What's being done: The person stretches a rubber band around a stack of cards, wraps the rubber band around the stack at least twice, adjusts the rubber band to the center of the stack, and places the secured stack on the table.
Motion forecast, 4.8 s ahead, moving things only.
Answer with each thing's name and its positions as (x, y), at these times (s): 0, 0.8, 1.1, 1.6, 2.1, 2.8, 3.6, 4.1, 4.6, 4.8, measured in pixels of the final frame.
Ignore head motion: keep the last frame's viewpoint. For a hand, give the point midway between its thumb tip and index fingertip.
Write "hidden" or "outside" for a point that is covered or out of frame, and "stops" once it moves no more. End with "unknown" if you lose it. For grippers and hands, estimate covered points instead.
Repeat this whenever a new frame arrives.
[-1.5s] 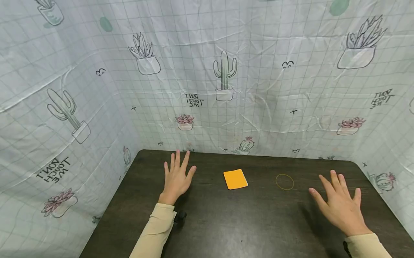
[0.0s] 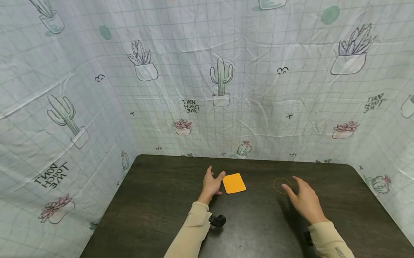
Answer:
stack of orange square cards: (234, 183) (234, 183) (233, 183) (233, 183) (234, 184) (236, 185) (232, 176) (230, 176) (233, 179) (234, 179)
thin yellow rubber band: (282, 186) (282, 186) (282, 186) (282, 186) (282, 186) (282, 186) (282, 186) (282, 183) (283, 173) (273, 176)
left hand: (224, 168) (229, 172) (231, 175) (231, 178) (233, 180) (235, 181) (232, 172) (230, 170) (233, 171) (235, 171)
right hand: (293, 181) (294, 185) (294, 185) (296, 186) (293, 188) (295, 189) (295, 189) (298, 183) (291, 165) (286, 163)

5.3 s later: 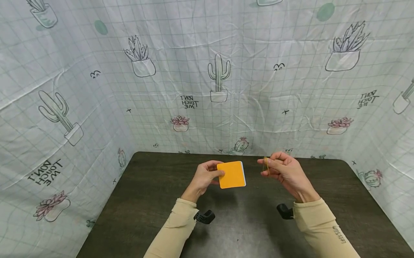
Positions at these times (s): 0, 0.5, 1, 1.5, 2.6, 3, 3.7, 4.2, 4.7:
stack of orange square cards: (232, 175) (230, 175) (230, 177) (231, 176) (237, 172) (236, 168) (231, 164) stops
thin yellow rubber band: (266, 166) (261, 162) (264, 165) (260, 164) (245, 169) (242, 168) (236, 173) (233, 174) (232, 170)
left hand: (232, 168) (231, 168) (231, 170) (232, 168) (237, 164) (235, 161) (230, 158) stops
right hand: (274, 160) (268, 160) (267, 162) (263, 160) (249, 167) (248, 170) (242, 197) (233, 194) (245, 182)

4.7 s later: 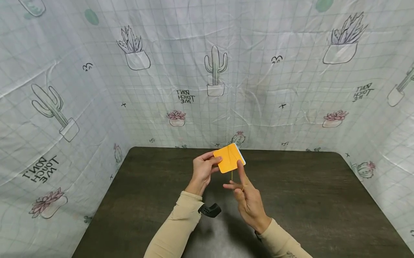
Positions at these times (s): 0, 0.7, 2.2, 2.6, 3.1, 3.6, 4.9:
stack of orange square cards: (229, 158) (229, 157) (233, 178) (232, 168) (228, 163) (228, 165) (227, 174)
thin yellow rubber band: (231, 166) (234, 170) (243, 180) (238, 168) (235, 163) (234, 165) (229, 175)
left hand: (228, 154) (227, 153) (236, 171) (231, 161) (228, 156) (228, 158) (236, 160)
right hand: (245, 177) (263, 167) (248, 171) (246, 167) (244, 166) (244, 171) (244, 166)

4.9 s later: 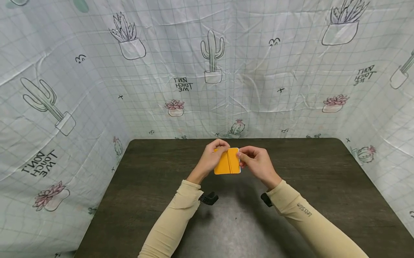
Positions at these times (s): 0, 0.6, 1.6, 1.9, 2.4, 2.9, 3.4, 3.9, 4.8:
stack of orange square cards: (227, 161) (230, 156) (230, 154) (230, 153) (227, 156) (227, 158) (224, 156) (232, 151) (235, 164)
thin yellow rubber band: (229, 162) (231, 157) (230, 154) (230, 152) (228, 156) (228, 158) (225, 157) (233, 151) (236, 164)
left hand: (235, 147) (238, 148) (238, 164) (239, 157) (235, 143) (237, 145) (235, 143) (229, 149) (235, 165)
right hand: (243, 153) (246, 150) (247, 147) (247, 147) (244, 148) (243, 149) (243, 152) (249, 150) (251, 161)

